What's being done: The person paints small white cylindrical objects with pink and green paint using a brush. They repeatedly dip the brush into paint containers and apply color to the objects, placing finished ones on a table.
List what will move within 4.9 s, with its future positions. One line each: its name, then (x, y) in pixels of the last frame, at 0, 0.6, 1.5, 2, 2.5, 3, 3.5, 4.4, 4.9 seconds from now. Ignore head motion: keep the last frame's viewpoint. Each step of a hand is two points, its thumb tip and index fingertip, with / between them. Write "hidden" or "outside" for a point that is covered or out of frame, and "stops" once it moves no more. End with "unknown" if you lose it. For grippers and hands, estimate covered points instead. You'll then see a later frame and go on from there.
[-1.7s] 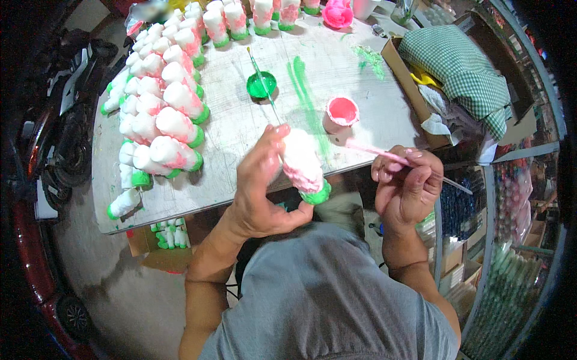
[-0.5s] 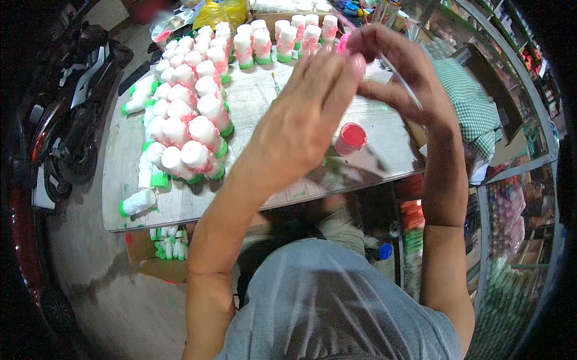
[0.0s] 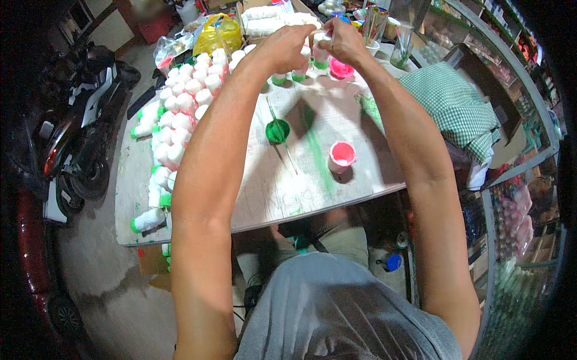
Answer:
pink-tipped paintbrush: hidden hidden (147, 178) (136, 182) (263, 106) (343, 121) (374, 154) (372, 148) (371, 145)
white candle with green base: (148, 220) (148, 220) (157, 217) (142, 213) (262, 198) (265, 177) hidden hidden (262, 179)
white candle with green base: (155, 192) (154, 195) (152, 198) (135, 198) (217, 128) (302, 139) (327, 161) (310, 172) (317, 188)
left hand: (298, 53)/(313, 27) (272, 55)/(289, 40) (158, 233)/(148, 208) (140, 228)/(129, 209) (273, 211)/(240, 174) (287, 190)/(253, 152) (332, 191)/(298, 114) (321, 199)/(292, 131) (322, 216)/(306, 147)
right hand: (320, 44)/(329, 28) (318, 49)/(326, 33) (161, 183)/(155, 181) (150, 192)/(137, 190) (228, 118)/(213, 77) (316, 128)/(302, 92) (338, 137)/(319, 113) (379, 158)/(365, 130) (359, 155)/(362, 150)

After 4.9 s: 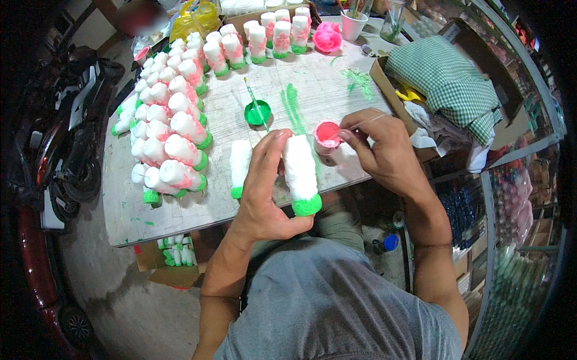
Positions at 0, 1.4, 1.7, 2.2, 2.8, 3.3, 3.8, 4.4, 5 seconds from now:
pink-tipped paintbrush: (361, 124) (376, 158) (381, 163) (388, 165) (390, 187) (371, 212) (387, 171) (387, 183) (385, 211)
white candle with green base: (301, 175) (310, 171) (311, 174) (312, 179) (314, 184) stops
left hand: (309, 204)/(285, 130) (318, 202)/(285, 129) (319, 210)/(284, 134) (322, 210)/(289, 137) (316, 215)/(291, 143) (316, 215)/(291, 143) (316, 219)/(301, 147) (316, 218)/(301, 148) (318, 217)/(294, 146)
right hand: (346, 135)/(350, 130) (392, 150)/(389, 148) (375, 163)/(376, 157) (383, 162)/(383, 158) (371, 184)/(380, 176) (348, 213)/(356, 205) (373, 170)/(378, 165) (370, 184)/(375, 178) (361, 202)/(371, 193)

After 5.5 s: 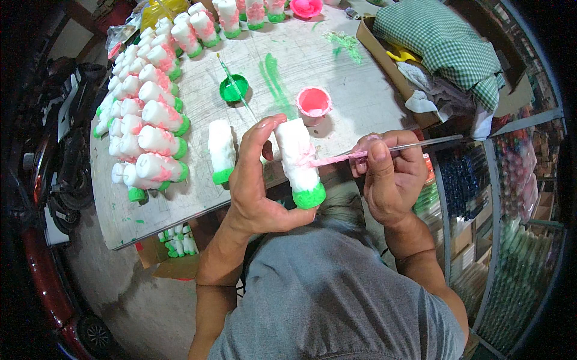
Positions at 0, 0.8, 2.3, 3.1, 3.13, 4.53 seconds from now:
pink-tipped paintbrush: (386, 150) (386, 154) (390, 175) (387, 191) (386, 191) (378, 202)
left hand: (309, 194)/(270, 117) (315, 196)/(266, 115) (318, 203)/(265, 116) (312, 191)/(279, 124) (313, 191)/(280, 124) (314, 178)/(286, 137)
right hand: (371, 149)/(374, 144) (374, 153)/(379, 146) (371, 178)/(384, 163) (354, 188)/(368, 186) (352, 187)/(368, 184) (334, 198)/(342, 189)

